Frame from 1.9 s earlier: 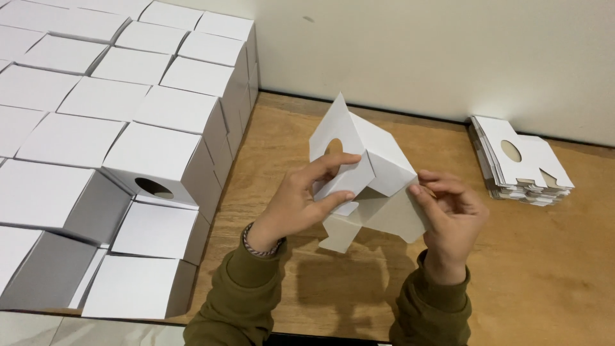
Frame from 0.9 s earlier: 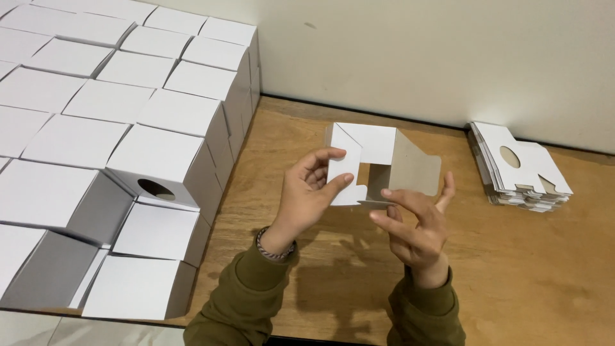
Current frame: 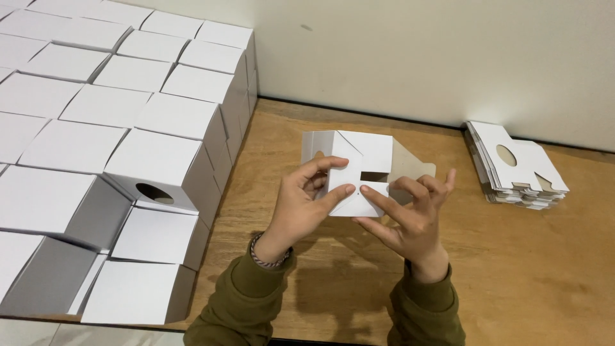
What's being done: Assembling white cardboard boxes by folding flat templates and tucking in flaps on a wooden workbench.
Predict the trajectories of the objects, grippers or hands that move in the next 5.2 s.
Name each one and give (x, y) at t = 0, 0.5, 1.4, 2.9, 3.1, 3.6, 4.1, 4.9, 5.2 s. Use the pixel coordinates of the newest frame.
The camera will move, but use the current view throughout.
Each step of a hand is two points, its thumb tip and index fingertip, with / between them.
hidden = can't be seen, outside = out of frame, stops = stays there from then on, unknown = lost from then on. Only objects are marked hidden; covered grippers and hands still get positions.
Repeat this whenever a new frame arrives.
white cardboard box with oval window: (359, 175) (363, 172) (379, 164) (364, 206) (364, 207) (365, 205) (370, 163) (402, 157) (397, 177)
left hand: (349, 191)/(345, 161) (354, 204)/(347, 151) (369, 235)/(354, 158) (344, 253)/(370, 202) (342, 253)/(368, 201) (349, 256)/(362, 199) (357, 218)/(358, 184) (356, 199)/(336, 145) (356, 227)/(361, 177)
right hand: (355, 213)/(362, 189) (358, 212)/(366, 200) (404, 210)/(434, 177) (382, 203)/(387, 196) (383, 201)/(390, 198) (392, 209)/(412, 167) (402, 186)/(400, 161) (399, 199)/(458, 155) (403, 225)/(437, 187)

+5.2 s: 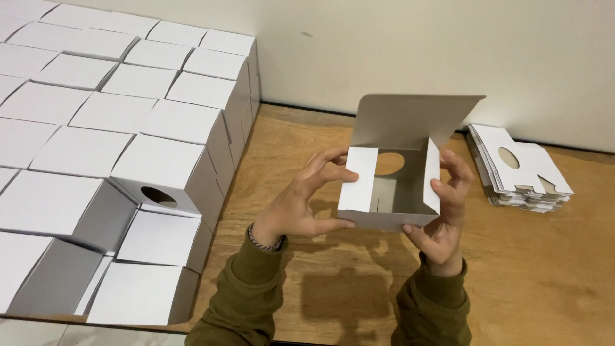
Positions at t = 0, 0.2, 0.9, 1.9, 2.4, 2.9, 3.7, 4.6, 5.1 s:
white cardboard box with oval window: (394, 178) (388, 188) (385, 184) (378, 193) (371, 196) (368, 197) (365, 197) (360, 189) (362, 170)
left hand: (354, 227)/(358, 178) (351, 233)/(352, 185) (347, 222)/(353, 164) (355, 241)/(363, 181) (360, 241)/(375, 185) (361, 240)/(374, 184) (359, 241)/(371, 184) (355, 237)/(352, 180) (362, 221)/(352, 160)
right hand: (401, 225)/(433, 186) (398, 230)/(413, 200) (394, 228)/(414, 197) (438, 200)/(430, 167) (377, 206)/(381, 180) (367, 208)/(370, 180) (364, 209)/(369, 182) (364, 219)/(366, 192) (355, 210)/(361, 182)

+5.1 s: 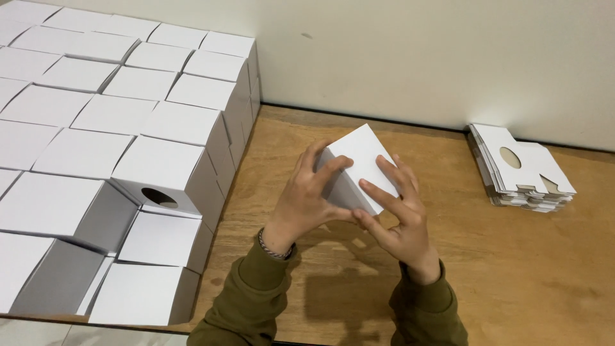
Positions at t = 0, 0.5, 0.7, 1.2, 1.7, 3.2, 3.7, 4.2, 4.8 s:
white cardboard box with oval window: (360, 171) (371, 170) (366, 179) (302, 236) (155, 234) hidden hidden hidden (132, 216)
white cardboard box with oval window: (521, 161) (521, 161) (521, 161) (521, 161) (521, 161) (521, 161) (521, 161) (544, 164) (414, 174)
left hand: (361, 222)/(350, 161) (375, 237)/(369, 157) (360, 239)/(348, 156) (256, 282)/(227, 244) (108, 272)/(106, 249) (499, 192)/(497, 187) (511, 194)/(503, 172) (506, 192)/(507, 173) (407, 246)/(403, 150)
right hand: (354, 211)/(360, 182) (368, 207)/(383, 197) (403, 235)/(420, 204) (351, 244)/(351, 191) (194, 262)/(187, 231) (540, 200)/(557, 199) (514, 195)/(529, 197) (579, 179)/(593, 190) (402, 210)/(423, 143)

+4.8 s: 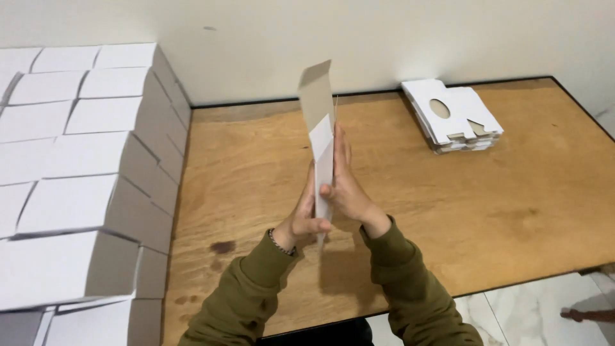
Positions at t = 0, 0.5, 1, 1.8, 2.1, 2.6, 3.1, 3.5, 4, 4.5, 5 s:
white cardboard box with oval window: (322, 159) (303, 156) (261, 160) (277, 168) (280, 172) (285, 181) (299, 181) (299, 181) (291, 183) (293, 184) (296, 186)
left hand: (324, 231)/(314, 135) (317, 224)/(308, 177) (280, 180)/(261, 186) (273, 177)/(279, 189) (280, 177)/(282, 191) (279, 179)/(267, 152) (293, 192)/(291, 164) (295, 187)/(279, 172) (286, 178)/(283, 177) (282, 188)/(280, 171) (298, 194)/(303, 176)
right hand: (320, 196)/(337, 122) (323, 154)/(310, 133) (318, 223)/(328, 132) (326, 189)/(319, 190) (317, 196)/(311, 188) (320, 196)/(316, 191) (352, 179)/(344, 180) (339, 178)/(347, 164) (311, 220)/(319, 160) (326, 193)/(319, 158) (340, 159)/(345, 155)

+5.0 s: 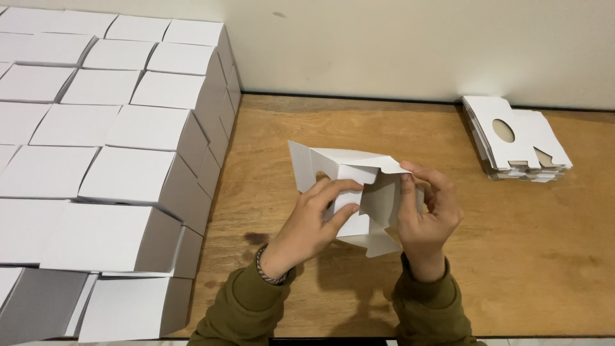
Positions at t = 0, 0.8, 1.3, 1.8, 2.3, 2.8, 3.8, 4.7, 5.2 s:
white cardboard box with oval window: (356, 195) (342, 188) (345, 180) (335, 175) (342, 170) (351, 183) (350, 174) (370, 167) (373, 192)
left hand: (357, 204)/(364, 184) (334, 198)/(339, 173) (331, 190)/(330, 164) (336, 192)/(334, 166) (336, 181)/(303, 138) (344, 199)/(331, 154) (343, 200)/(318, 142) (350, 228)/(336, 160) (338, 240)/(341, 196)
right hand: (407, 174)/(415, 171) (377, 191)/(359, 189) (361, 223)/(364, 216) (362, 197)/(357, 196) (396, 212)/(395, 163) (372, 194)/(378, 177) (361, 196)/(396, 141) (353, 214)/(419, 163) (381, 234)/(396, 212)

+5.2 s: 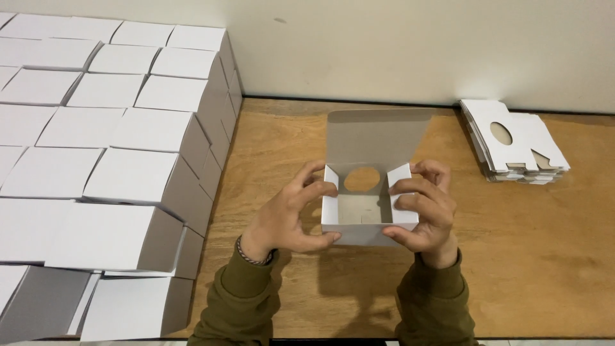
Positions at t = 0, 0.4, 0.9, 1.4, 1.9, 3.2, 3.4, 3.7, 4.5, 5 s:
white cardboard box with oval window: (371, 192) (377, 178) (358, 177) (344, 184) (346, 188) (344, 169) (349, 170) (341, 191) (139, 318) (97, 309)
left hand: (337, 239)/(340, 195) (331, 200)/(326, 170) (347, 238)/(316, 140) (349, 237)/(333, 181) (351, 236)/(339, 183) (351, 219)/(331, 158) (354, 228)/(330, 160) (326, 240)/(316, 159) outside/(78, 324) (76, 343)/(51, 335)
right hand: (379, 232)/(394, 211) (373, 241)/(446, 169) (442, 208)/(430, 166) (347, 217)/(346, 182) (361, 209)/(353, 192) (348, 209)/(349, 187) (350, 207)/(352, 189) (389, 215)/(394, 165) outside/(195, 301) (146, 342)/(128, 305)

